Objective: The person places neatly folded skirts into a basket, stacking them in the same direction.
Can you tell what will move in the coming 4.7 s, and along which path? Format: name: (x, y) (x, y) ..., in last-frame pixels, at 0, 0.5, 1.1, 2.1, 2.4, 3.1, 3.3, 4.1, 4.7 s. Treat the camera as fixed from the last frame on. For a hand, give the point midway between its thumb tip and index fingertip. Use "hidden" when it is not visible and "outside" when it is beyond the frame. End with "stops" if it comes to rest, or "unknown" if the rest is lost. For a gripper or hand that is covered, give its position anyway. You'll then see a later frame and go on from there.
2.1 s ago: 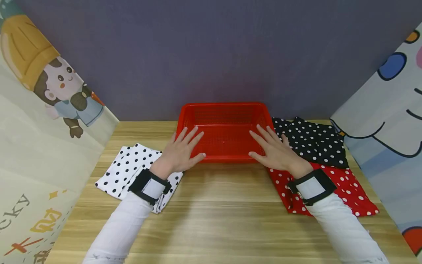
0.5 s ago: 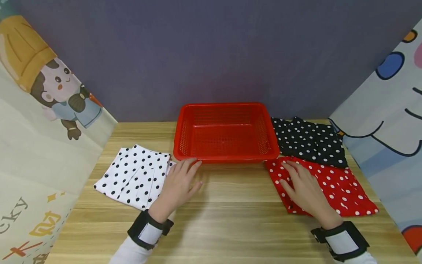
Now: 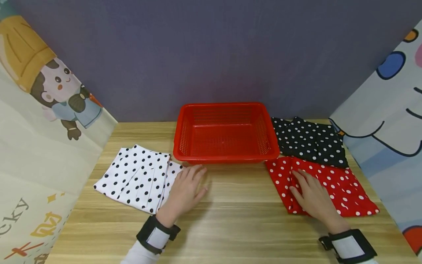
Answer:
red polka-dot skirt: (321, 188) (321, 188) (313, 192) (291, 196) (276, 199) (255, 201) (245, 201) (229, 202) (226, 200)
left hand: (207, 179) (218, 184) (229, 189) (254, 204) (252, 207) (232, 211) (223, 212) (205, 209) (202, 205)
right hand: (297, 184) (297, 190) (288, 199) (266, 207) (253, 212) (262, 207) (269, 202) (260, 203) (256, 200)

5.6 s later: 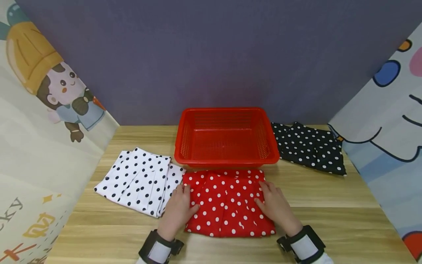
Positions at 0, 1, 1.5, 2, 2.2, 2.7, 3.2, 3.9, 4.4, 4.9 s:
red polka-dot skirt: (228, 203) (228, 202) (229, 202) (228, 202) (229, 203) (230, 205) (231, 200) (231, 176) (229, 163) (228, 149)
left hand: (195, 199) (196, 196) (199, 198) (200, 199) (200, 200) (199, 204) (197, 200) (198, 174) (197, 157) (198, 143)
right hand: (261, 194) (263, 196) (263, 195) (262, 194) (263, 194) (267, 198) (269, 194) (268, 169) (266, 153) (262, 138)

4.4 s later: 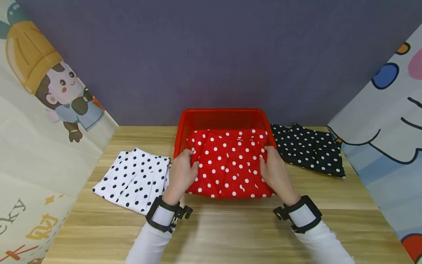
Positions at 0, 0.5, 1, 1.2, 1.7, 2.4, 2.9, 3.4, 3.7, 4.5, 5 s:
red polka-dot skirt: (228, 164) (228, 149) (226, 139) (226, 137) (225, 133) (225, 137) (225, 139) (225, 141) stops
left hand: (197, 158) (197, 144) (197, 134) (197, 132) (198, 129) (202, 132) (202, 136) (202, 138) (202, 139) (202, 142) (198, 143)
right hand: (265, 154) (262, 139) (258, 128) (257, 125) (254, 122) (252, 129) (250, 135) (247, 139) (248, 139) (247, 139) (253, 144)

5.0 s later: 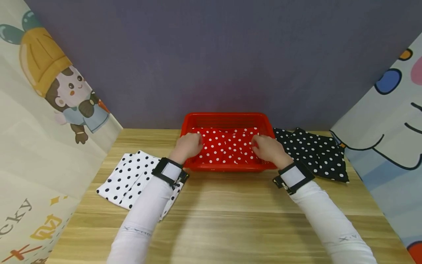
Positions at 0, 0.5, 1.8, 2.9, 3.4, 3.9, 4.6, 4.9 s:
white polka-dot skirt: (142, 183) (142, 183) (142, 183) (143, 185) (146, 194) (158, 202) (181, 207) (190, 207)
left hand: (201, 146) (194, 159) (155, 183) (134, 181) (136, 191) (144, 198) (162, 205) (173, 208)
right hand: (256, 147) (264, 160) (253, 199) (231, 209) (231, 210) (227, 210) (216, 216) (217, 217)

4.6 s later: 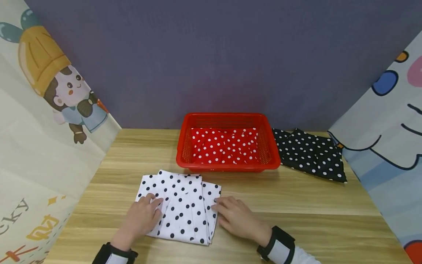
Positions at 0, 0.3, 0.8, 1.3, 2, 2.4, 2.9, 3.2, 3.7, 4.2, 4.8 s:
white polka-dot skirt: (180, 207) (189, 207) (201, 207) (215, 208) (228, 207) stops
left hand: (161, 205) (172, 208) (181, 211) (194, 216) (208, 216) (210, 215) (208, 204) (201, 197) (196, 197) stops
right hand: (216, 216) (216, 217) (228, 215) (241, 213) (255, 210) (255, 210) (259, 201) (265, 196) (268, 197) (267, 198) (264, 199)

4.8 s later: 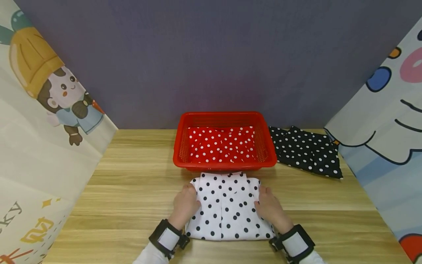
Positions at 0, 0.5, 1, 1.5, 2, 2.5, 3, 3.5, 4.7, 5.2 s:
white polka-dot skirt: (227, 207) (227, 208) (226, 209) (225, 201) (224, 186) (222, 173) (223, 162) (223, 151) (224, 135) (224, 139)
left hand: (195, 198) (196, 199) (192, 202) (191, 197) (190, 182) (189, 168) (190, 153) (191, 142) (196, 126) (200, 130)
right hand: (262, 197) (261, 196) (263, 200) (265, 196) (262, 181) (260, 167) (259, 154) (257, 141) (256, 123) (254, 128)

